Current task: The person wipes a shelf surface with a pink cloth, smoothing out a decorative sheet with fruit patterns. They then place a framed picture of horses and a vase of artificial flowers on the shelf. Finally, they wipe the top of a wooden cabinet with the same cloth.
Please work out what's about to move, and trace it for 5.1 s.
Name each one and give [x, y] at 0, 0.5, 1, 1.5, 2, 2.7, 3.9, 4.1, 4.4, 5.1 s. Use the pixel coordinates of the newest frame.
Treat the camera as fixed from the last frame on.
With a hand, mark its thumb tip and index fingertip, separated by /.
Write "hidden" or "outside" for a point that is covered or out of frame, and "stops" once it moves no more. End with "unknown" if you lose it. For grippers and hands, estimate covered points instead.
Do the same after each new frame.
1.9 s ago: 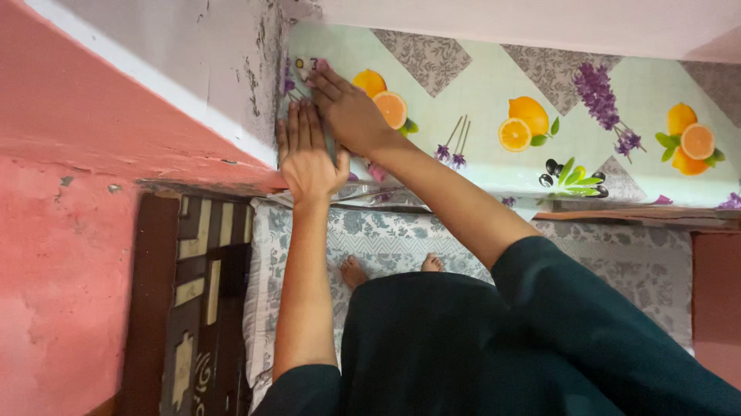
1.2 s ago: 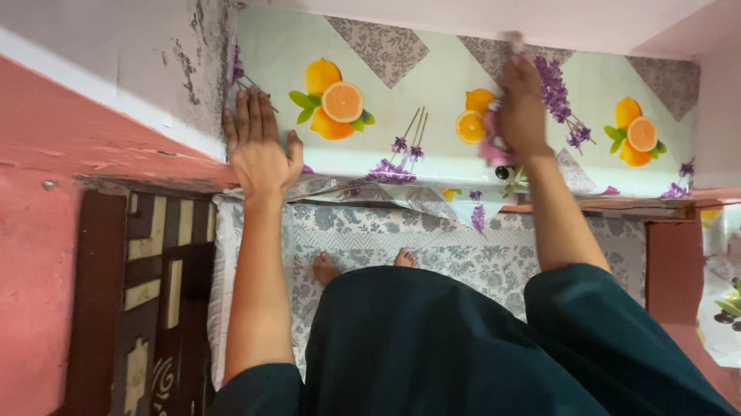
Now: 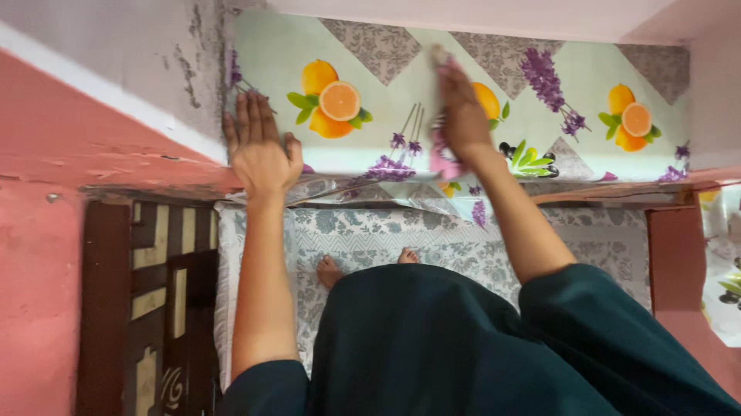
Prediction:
pink patterned cloth: [443, 125] [554, 134] [358, 153] [533, 152] [570, 152] [300, 158] [287, 185] [291, 178] [410, 159] [489, 151]
left hand: [289, 137]/[258, 97] [289, 137]/[259, 98] [289, 139]/[260, 97] [287, 135]/[264, 104] [293, 145]/[277, 118] [267, 193]/[257, 169] [259, 198]/[261, 196] stops
right hand: [455, 118]/[443, 73] [567, 115]/[571, 78] [366, 139]/[344, 106] [555, 141]/[549, 104] [586, 140]/[593, 106] [304, 140]/[283, 109] [292, 175]/[261, 143] [294, 170]/[270, 139] [416, 140]/[409, 114] [504, 112]/[507, 89]

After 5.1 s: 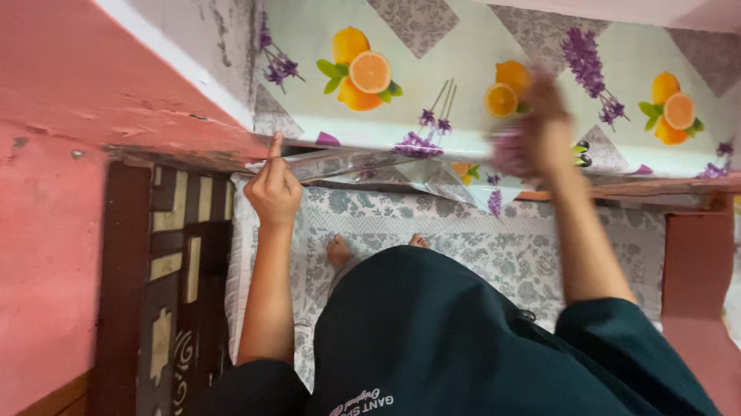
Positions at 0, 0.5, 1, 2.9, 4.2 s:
pink patterned cloth: [515, 136] [338, 132] [556, 130] [469, 114] [629, 139]
left hand: [276, 165]/[282, 173] [273, 165]/[281, 166] [272, 165]/[277, 175] [277, 160]/[285, 164] [300, 125]/[288, 115]
right hand: [535, 95]/[540, 72] [337, 117]/[324, 92] [564, 118]/[571, 83] [489, 84]/[486, 49] [667, 107]/[652, 101]

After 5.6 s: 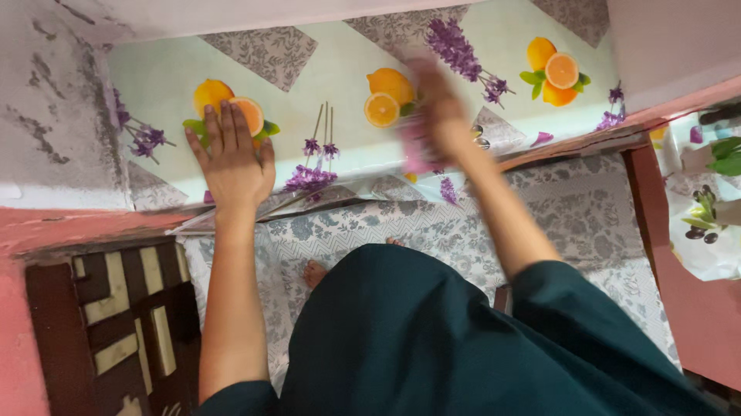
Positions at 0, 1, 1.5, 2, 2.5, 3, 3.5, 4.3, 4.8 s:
pink patterned cloth: [417, 125] [518, 97] [294, 146] [486, 99] [311, 127] [359, 92] [518, 65] [327, 96] [491, 69]
right hand: [429, 90]/[422, 59] [523, 75]/[520, 45] [296, 129]/[270, 99] [492, 83]/[492, 49] [318, 102]/[298, 70] [365, 76]/[345, 41] [525, 43]/[525, 13] [325, 69]/[307, 45] [505, 51]/[497, 14]

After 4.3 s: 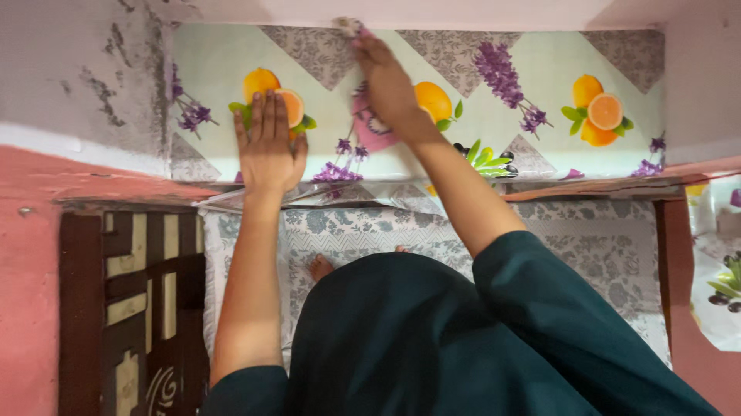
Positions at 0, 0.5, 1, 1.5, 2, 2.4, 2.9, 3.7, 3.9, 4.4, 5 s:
pink patterned cloth: [367, 99] [532, 98] [441, 127] [430, 142] [541, 132] [324, 171] [510, 154] [396, 162] [423, 156] [598, 152] [389, 155]
left hand: [301, 136]/[275, 95] [300, 134]/[276, 96] [301, 137]/[277, 97] [301, 137]/[277, 98] [302, 135]/[277, 95] [302, 136]/[277, 96] [302, 135]/[279, 94] [323, 125]/[314, 106] [326, 122]/[316, 104] [330, 116]/[318, 97] [374, 158]/[355, 85]
right hand: [369, 73]/[356, 48] [549, 82]/[547, 46] [454, 106]/[451, 79] [437, 123]/[433, 89] [559, 111]/[560, 80] [329, 160]/[318, 137] [527, 139]/[522, 111] [406, 140]/[397, 118] [430, 137]/[423, 115] [613, 137]/[621, 107] [390, 140]/[379, 112]

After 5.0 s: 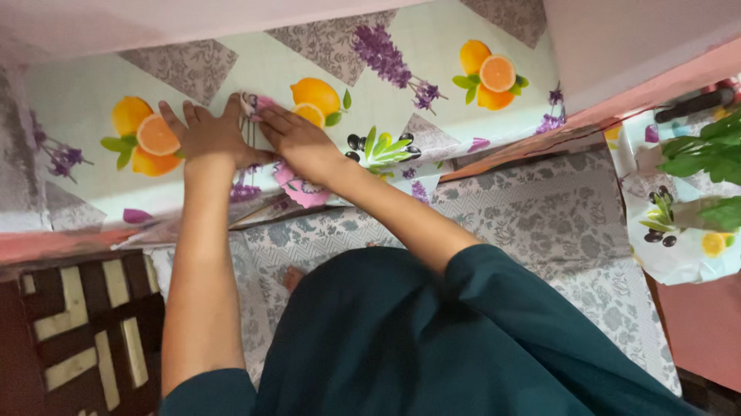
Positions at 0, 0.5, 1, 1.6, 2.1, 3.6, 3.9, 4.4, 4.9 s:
pink patterned cloth: [285, 162] [448, 108] [364, 122] [433, 89] [334, 121] [343, 101] [412, 77] [434, 70] [455, 40]
left hand: [274, 168]/[236, 98] [268, 167]/[247, 89] [257, 139]/[248, 72] [270, 164]/[252, 72] [267, 165]/[252, 74] [269, 165]/[254, 73] [268, 165]/[252, 73] [259, 139]/[246, 70] [260, 106]/[252, 76]
right hand: [281, 147]/[262, 122] [457, 90]/[450, 55] [367, 86]/[355, 62] [448, 72]/[440, 34] [348, 94]/[339, 81] [342, 87]/[325, 52] [428, 49]/[423, 25] [443, 53]/[452, 19] [477, 23]/outside

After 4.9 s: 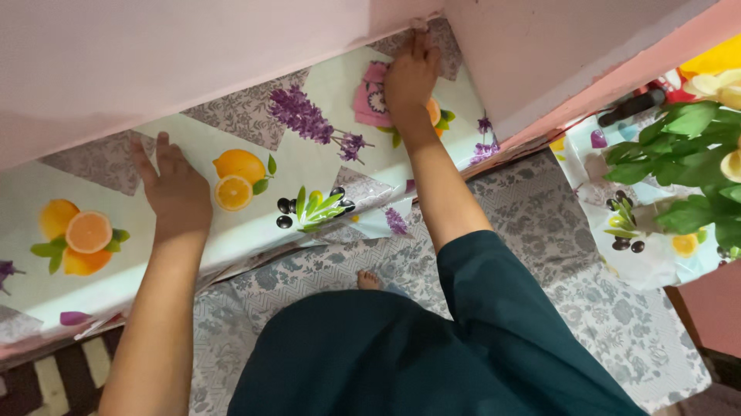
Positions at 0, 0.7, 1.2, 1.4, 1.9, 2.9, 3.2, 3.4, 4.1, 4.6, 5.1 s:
pink patterned cloth: [382, 83] [386, 84] [410, 124] [424, 149] [449, 215] [398, 98] [424, 145] [432, 171] [392, 280] [285, 310] [142, 309]
left hand: [188, 187]/[177, 159] [364, 100]/[367, 66] [368, 90]/[364, 54] [367, 90]/[365, 55] [369, 95]/[365, 61] [384, 112]/[387, 65] [375, 109]/[385, 59] [375, 109]/[383, 59] [267, 190]/[248, 151] [201, 246]/[168, 205] [99, 268]/[43, 245]
right hand: [399, 64]/[413, 33] [403, 60]/[422, 31] [433, 107]/[453, 82] [447, 134]/[469, 111] [484, 190]/[491, 178] [414, 79]/[428, 59] [447, 128]/[466, 106] [458, 156]/[476, 135] [401, 270]/[408, 253] [291, 296]/[292, 285] [146, 297]/[129, 287]

